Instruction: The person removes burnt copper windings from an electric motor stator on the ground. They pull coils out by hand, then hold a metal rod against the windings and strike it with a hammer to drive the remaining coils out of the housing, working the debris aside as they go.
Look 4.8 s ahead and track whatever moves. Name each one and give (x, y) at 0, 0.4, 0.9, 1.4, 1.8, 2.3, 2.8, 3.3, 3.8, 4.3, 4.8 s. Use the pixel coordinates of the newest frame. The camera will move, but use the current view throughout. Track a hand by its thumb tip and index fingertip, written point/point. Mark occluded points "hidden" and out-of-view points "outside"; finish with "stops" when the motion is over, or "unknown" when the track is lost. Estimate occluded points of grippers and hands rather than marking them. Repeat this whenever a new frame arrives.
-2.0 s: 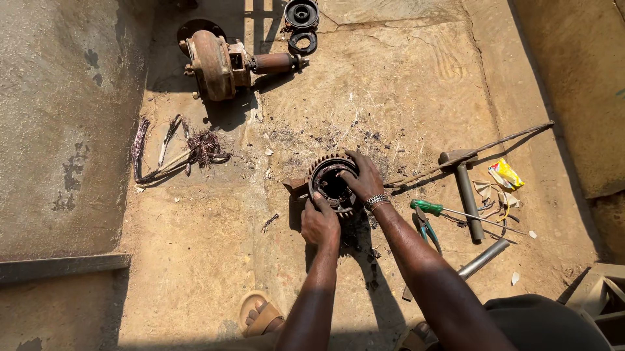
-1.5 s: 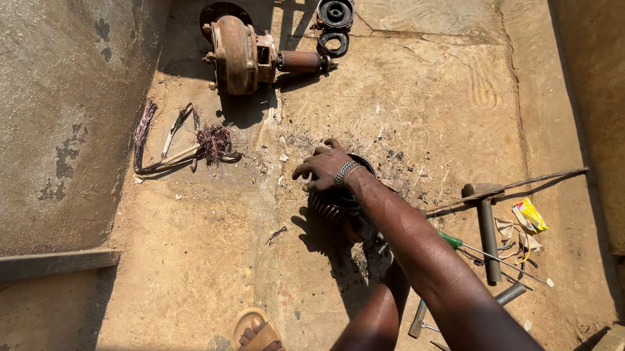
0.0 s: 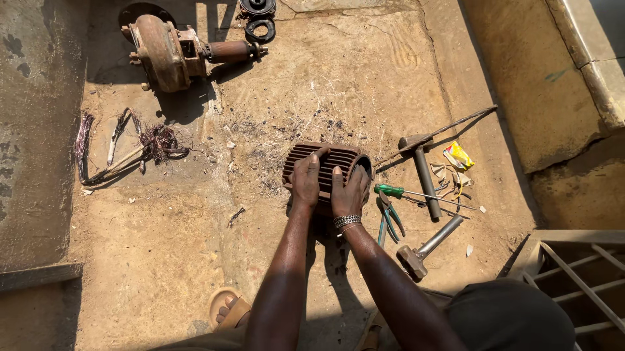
finned motor stator housing: (326, 175) (346, 179) (292, 171) (285, 175) (302, 166) (289, 153) (306, 165) (324, 163) (351, 165) (353, 166) (354, 161)
left hand: (316, 151)/(326, 144) (319, 162)/(308, 158) (255, 179)/(260, 182) (258, 191)/(257, 210) (296, 157)/(263, 177) (286, 141)/(246, 140) (311, 168)/(267, 161) (319, 172)/(300, 153) (321, 163)/(322, 178) (321, 162)/(310, 156) (351, 179)/(347, 164)
right hand: (337, 166)/(360, 161) (369, 167)/(381, 177) (276, 178)/(296, 164) (273, 191)/(288, 168) (326, 156)/(335, 151) (304, 150)/(332, 146) (340, 158)/(338, 154) (357, 144)/(356, 130) (393, 154)/(377, 146) (386, 157)/(385, 147) (328, 161)/(344, 143)

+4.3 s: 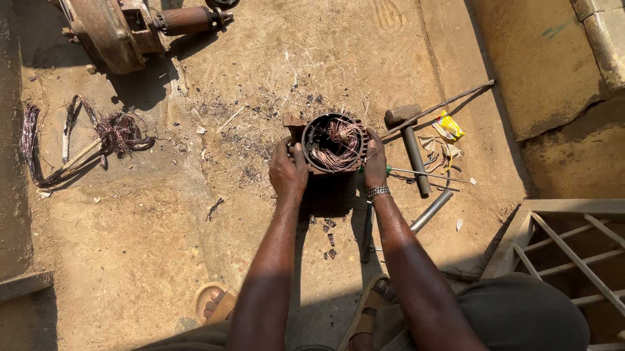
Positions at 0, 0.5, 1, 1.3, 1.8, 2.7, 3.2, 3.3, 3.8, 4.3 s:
green-handled screwdriver: (393, 170) (393, 170) (393, 170) (393, 170) (393, 179) (468, 108) (442, 94) (426, 97) (429, 81) (406, 60)
left hand: (298, 142)/(286, 137) (332, 160)/(326, 143) (335, 177)/(327, 156) (336, 161)/(322, 155) (304, 133)/(291, 129) (322, 148)/(302, 120) (319, 153)/(303, 125) (321, 149)/(304, 121) stops
right hand: (368, 133)/(367, 121) (304, 142)/(322, 119) (399, 108)/(372, 100) (392, 136)/(388, 128) (387, 180)/(389, 169) (563, 94)/(496, 101) (520, 73)/(468, 96) (501, 78)/(454, 99) (506, 34)/(458, 69) (423, 10)/(426, 36)

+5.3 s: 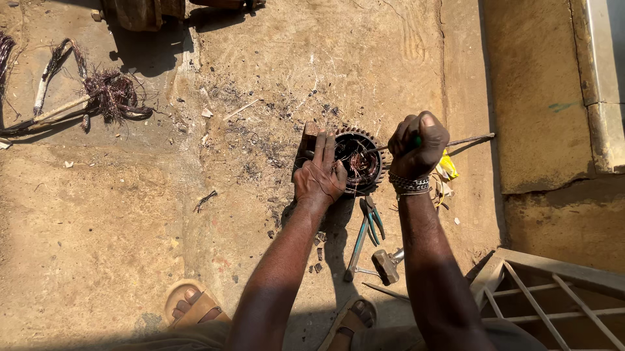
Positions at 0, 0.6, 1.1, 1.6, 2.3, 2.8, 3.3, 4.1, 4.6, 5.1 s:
finned motor stator housing: (352, 162) (352, 156) (346, 155) (356, 160) (347, 157) (344, 163) (319, 160) (303, 149) (300, 144) (275, 129)
green-handled screwdriver: (402, 144) (441, 154) (377, 163) (407, 187) (386, 172) (404, 207) (398, 195) stops
left hand: (337, 166)/(329, 133) (341, 160)/(328, 128) (344, 162)/(332, 127) (343, 162)/(336, 127) (338, 153)/(334, 122) (327, 156)/(324, 129) (309, 147)/(299, 118) (266, 135)/(231, 118) (262, 139)/(243, 118) (264, 110)/(245, 99)
right hand: (426, 120)/(412, 142) (494, 138)/(469, 152) (373, 150)/(379, 165) (429, 198)/(425, 201) (367, 154)/(368, 165) (368, 193)/(374, 196) (357, 146)/(343, 139) (327, 122)/(324, 123) (302, 118)/(312, 109) (275, 120)/(287, 104)

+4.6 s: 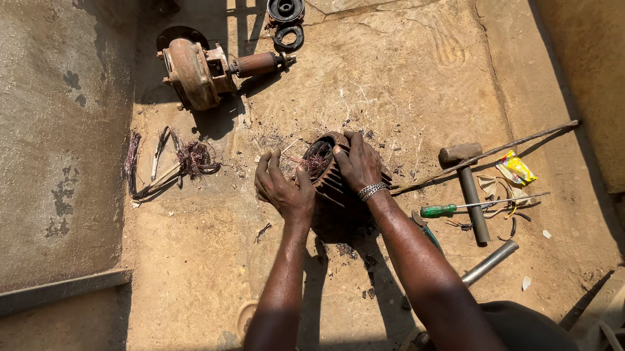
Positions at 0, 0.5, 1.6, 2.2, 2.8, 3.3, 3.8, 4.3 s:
finned motor stator housing: (337, 171) (316, 160) (277, 169) (285, 180) (271, 175) (263, 176) (269, 176) (260, 178)
long twisted metal rod: (483, 156) (483, 156) (483, 156) (483, 156) (483, 156) (483, 156) (469, 161) (443, 151)
left hand: (299, 172)/(279, 158) (305, 146)/(290, 140) (253, 147)/(244, 148) (258, 163)/(247, 166) (234, 163)/(226, 157) (265, 147)/(251, 146) (267, 146)/(252, 147) (240, 151)/(233, 148)
right hand: (336, 146)/(348, 135) (312, 153)/(323, 137) (292, 173)/(296, 154) (303, 176)/(303, 163) (268, 157)/(278, 153) (293, 128)/(282, 115) (461, 175)/(446, 167) (434, 169)/(426, 157)

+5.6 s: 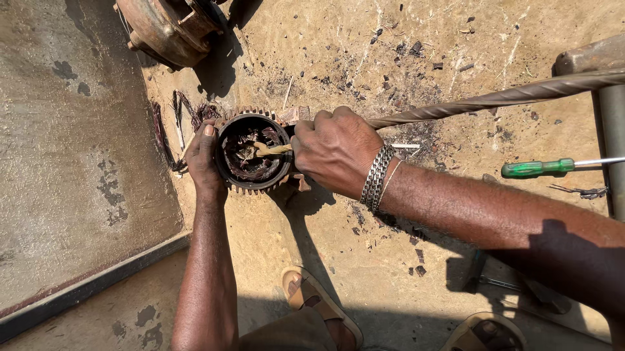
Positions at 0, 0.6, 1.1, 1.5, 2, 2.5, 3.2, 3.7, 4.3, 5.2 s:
finned motor stator housing: (253, 151) (258, 150) (259, 151) (264, 149) (262, 148) (292, 128) (280, 107) (304, 93) (301, 94) (276, 106)
green-handled screwdriver: (572, 165) (572, 165) (572, 165) (572, 165) (572, 165) (572, 165) (572, 165) (572, 165) (582, 171) (528, 130)
long twisted metal rod: (449, 109) (390, 70) (331, 102) (381, 122) (370, 154) (434, 136) (400, 95) (372, 110) (407, 125) (439, 103)
large hammer with dull grey pipe handle: (613, 112) (613, 112) (613, 112) (613, 112) (613, 112) (613, 112) (613, 112) (613, 112) (613, 112) (598, 88)
left hand: (207, 129)/(215, 121) (220, 127)/(224, 121) (222, 126)/(226, 120) (226, 128)/(226, 122) (219, 123)/(221, 116) (343, 108)/(315, 98) (300, 125)/(277, 68) (388, 112)/(385, 56) (374, 80)/(391, 61) (354, 100)/(356, 90)
right hand: (314, 159)/(322, 149) (283, 145)/(298, 143) (254, 156)/(269, 151) (361, 120)/(384, 125) (354, 141)/(369, 151) (473, 110)/(464, 107) (423, 62)/(424, 55) (492, 47)/(483, 36) outside (566, 89)/(562, 85)

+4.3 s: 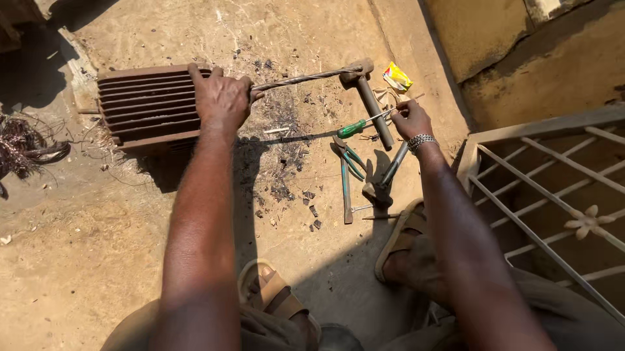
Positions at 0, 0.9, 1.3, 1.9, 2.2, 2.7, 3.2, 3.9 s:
finned motor stator housing: (159, 105) (137, 110) (134, 121) (134, 119) (131, 119) (124, 122) (123, 118) (116, 119)
green-handled screwdriver: (366, 122) (347, 91) stops
long twisted metal rod: (303, 79) (281, 94) (280, 98) (267, 111) (266, 109) (255, 116) (252, 123) (243, 126)
large hammer with dull grey pipe handle: (368, 98) (351, 95) (408, 124) (369, 118) (442, 114) (390, 130) (351, 135) (339, 153)
left hand: (235, 90)/(244, 78) (222, 105)/(217, 102) (207, 105)/(216, 100) (204, 114)/(204, 113) (200, 114)/(197, 117) (202, 132)/(195, 112) (201, 122)/(195, 118) (182, 114)/(180, 121)
right hand: (388, 107)/(396, 100) (338, 99)/(335, 100) (384, 133)/(385, 133) (354, 114)/(354, 113) (437, 103)/(438, 103) (380, 122)/(376, 117) (338, 131)/(334, 125) (329, 153)/(323, 143)

